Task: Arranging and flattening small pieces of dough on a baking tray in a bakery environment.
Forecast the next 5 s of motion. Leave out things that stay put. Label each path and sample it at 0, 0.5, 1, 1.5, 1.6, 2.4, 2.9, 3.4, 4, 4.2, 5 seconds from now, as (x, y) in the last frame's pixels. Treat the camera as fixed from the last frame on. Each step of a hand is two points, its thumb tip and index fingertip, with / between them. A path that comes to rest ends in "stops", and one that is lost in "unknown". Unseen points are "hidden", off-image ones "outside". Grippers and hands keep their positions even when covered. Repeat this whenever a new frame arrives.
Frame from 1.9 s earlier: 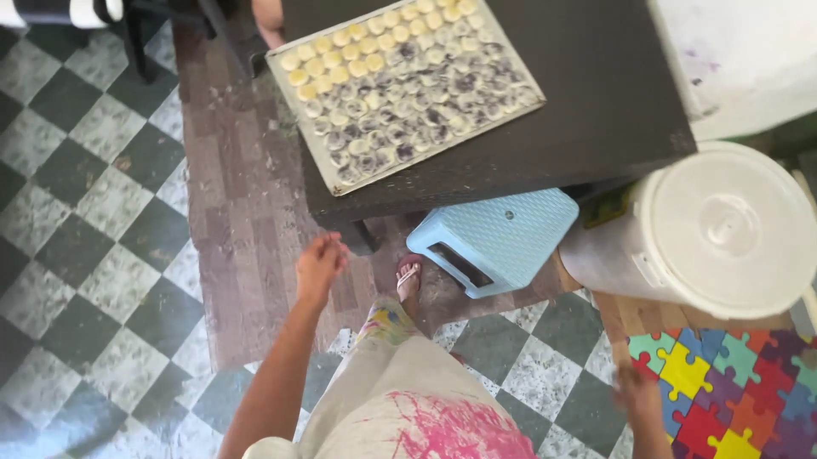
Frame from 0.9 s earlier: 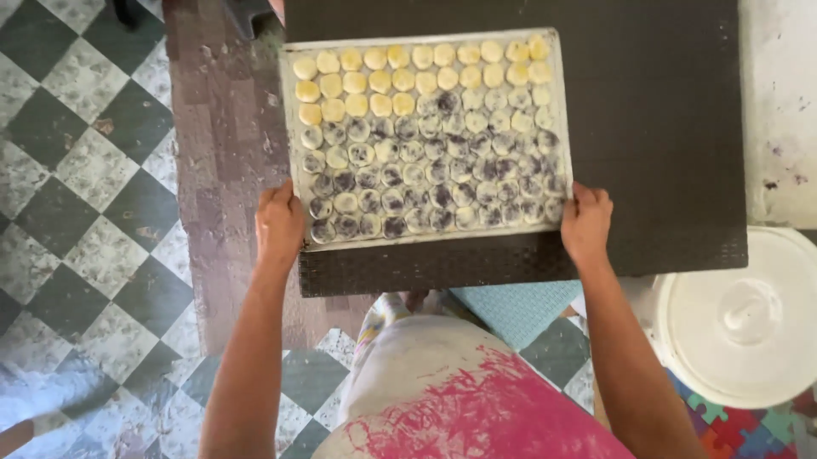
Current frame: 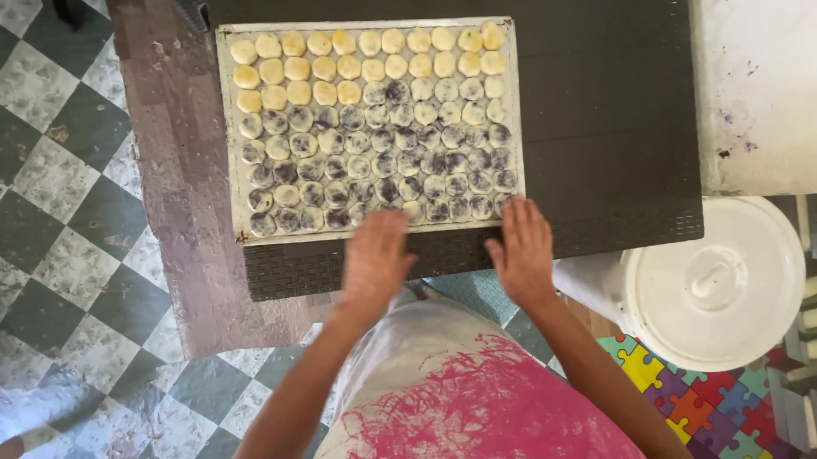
left hand: (409, 254)/(404, 214) (476, 245)/(474, 195) (467, 210)/(467, 158) (455, 162)/(462, 111) (453, 158)/(459, 109) (453, 91)/(455, 44) (415, 81)/(411, 25) (339, 172)/(322, 123) (340, 243)/(328, 207) (355, 263)/(348, 226) (394, 242)/(380, 191)
right hand: (490, 238)/(507, 201) (455, 245)/(481, 191) (447, 209)/(473, 155) (439, 168)/(469, 112) (435, 163)/(464, 108) (439, 86)/(469, 37) (429, 75)/(458, 22) (397, 76)/(424, 18) (393, 148)/(412, 91) (384, 261)/(393, 207) (362, 257)/(382, 188)

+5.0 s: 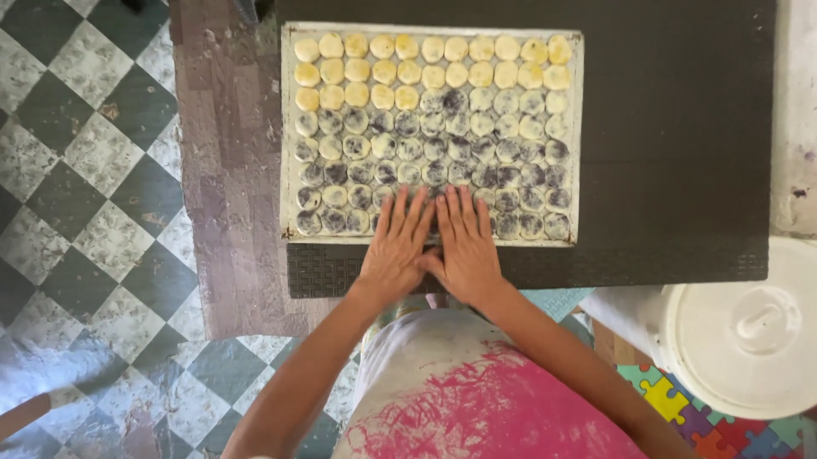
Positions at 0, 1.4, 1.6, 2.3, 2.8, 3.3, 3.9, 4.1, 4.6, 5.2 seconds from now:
left hand: (441, 257)/(435, 205) (427, 148)/(422, 91) (422, 128)/(422, 73) (296, 150)/(276, 116) (277, 181)/(274, 152) (275, 182)/(273, 155) (345, 264)/(342, 225) (352, 267)/(341, 221) (348, 232)/(335, 179) (341, 184)/(334, 133)
right hand: (410, 271)/(438, 203) (400, 146)/(429, 88) (398, 128)/(429, 71) (390, 94)/(425, 34) (356, 88)/(388, 34) (361, 157)/(390, 105) (323, 289)/(351, 226) (318, 285)/(350, 223) (311, 238)/(342, 178) (313, 183)/(344, 131)

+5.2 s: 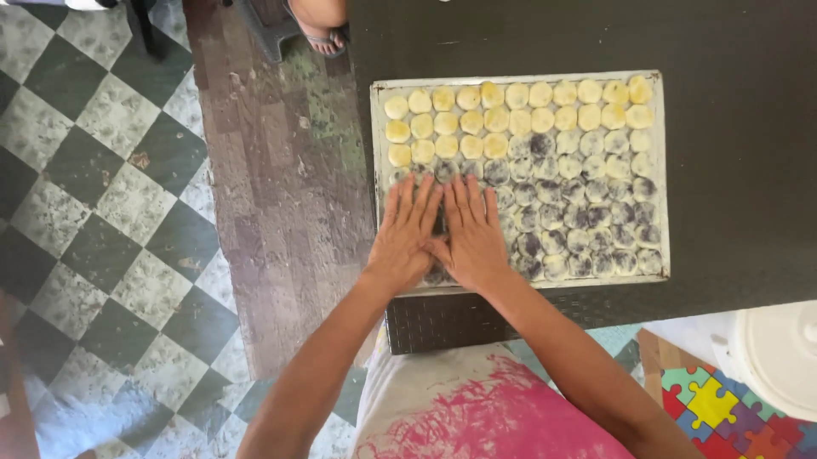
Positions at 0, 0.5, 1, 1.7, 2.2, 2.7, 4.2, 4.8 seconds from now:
left hand: (447, 237)/(437, 187) (442, 191)/(434, 140) (427, 163)/(419, 115) (378, 223)/(365, 192) (379, 225)/(367, 194) (378, 228)/(368, 197) (374, 229)/(368, 199) (381, 230)/(369, 198)
right hand: (420, 238)/(445, 184) (414, 195)/(442, 138) (422, 156)/(450, 102) (378, 176)/(411, 115) (369, 327)/(389, 256) (363, 271)/(382, 208) (357, 152)/(391, 93) (352, 169)/(382, 105)

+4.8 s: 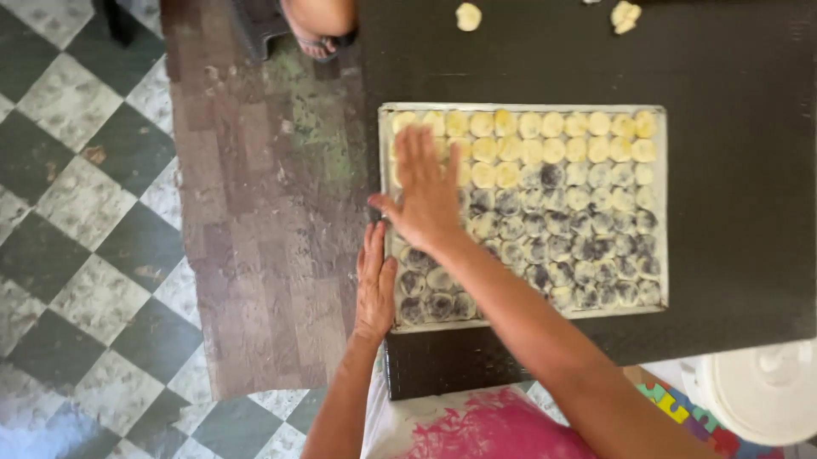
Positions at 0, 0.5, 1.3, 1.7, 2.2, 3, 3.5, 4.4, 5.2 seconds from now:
right hand: (367, 195)/(402, 129) (373, 272)/(400, 204) (549, 276)/(581, 219) (615, 259)/(648, 212) (575, 267)/(608, 211) (468, 290)/(498, 229) (424, 289)/(452, 229) (405, 278)/(427, 222) (568, 174)/(593, 123)

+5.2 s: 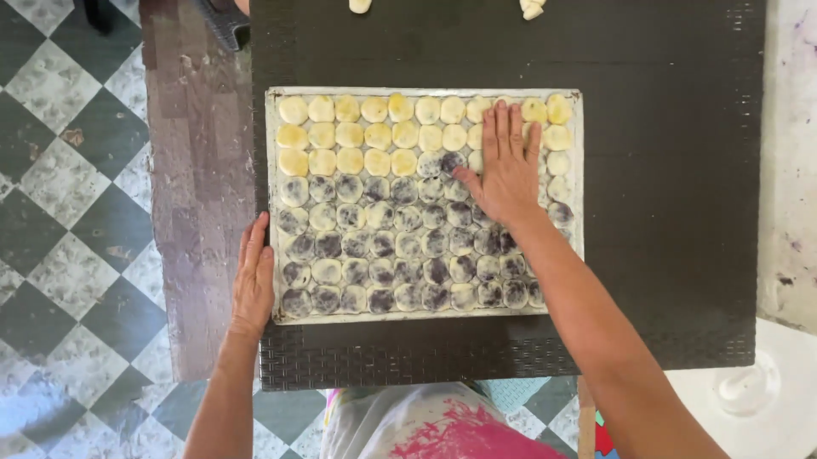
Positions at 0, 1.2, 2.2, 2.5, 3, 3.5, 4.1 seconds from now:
right hand: (454, 161)/(488, 107) (285, 177)/(314, 106) (353, 121)/(374, 83) (464, 117)/(476, 90) (518, 152)/(552, 106) (416, 267)/(445, 205) (332, 252)/(362, 185)

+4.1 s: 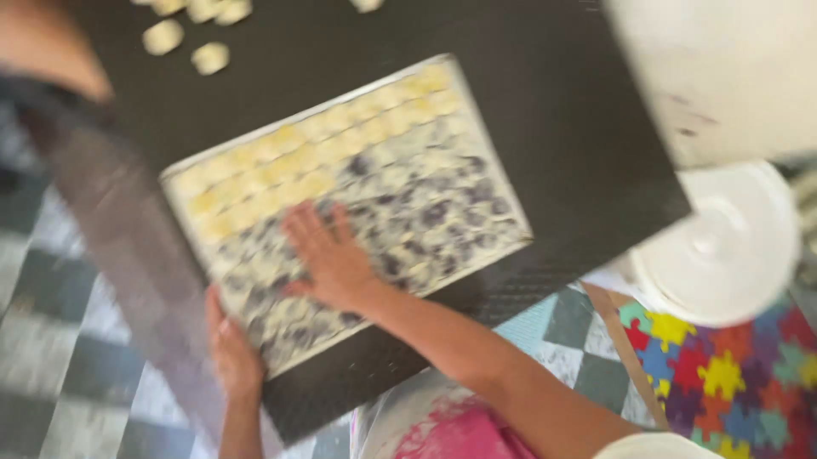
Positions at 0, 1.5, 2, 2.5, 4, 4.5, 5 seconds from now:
metal baking tray of yellow and purple dough rounds: (349, 213) (667, 380) outside (708, 371) (723, 251) stops
right hand: (278, 289)/(278, 218) (694, 427)/(663, 404) outside outside (680, 372)/(689, 378) outside/(543, 444) outside/(463, 451)

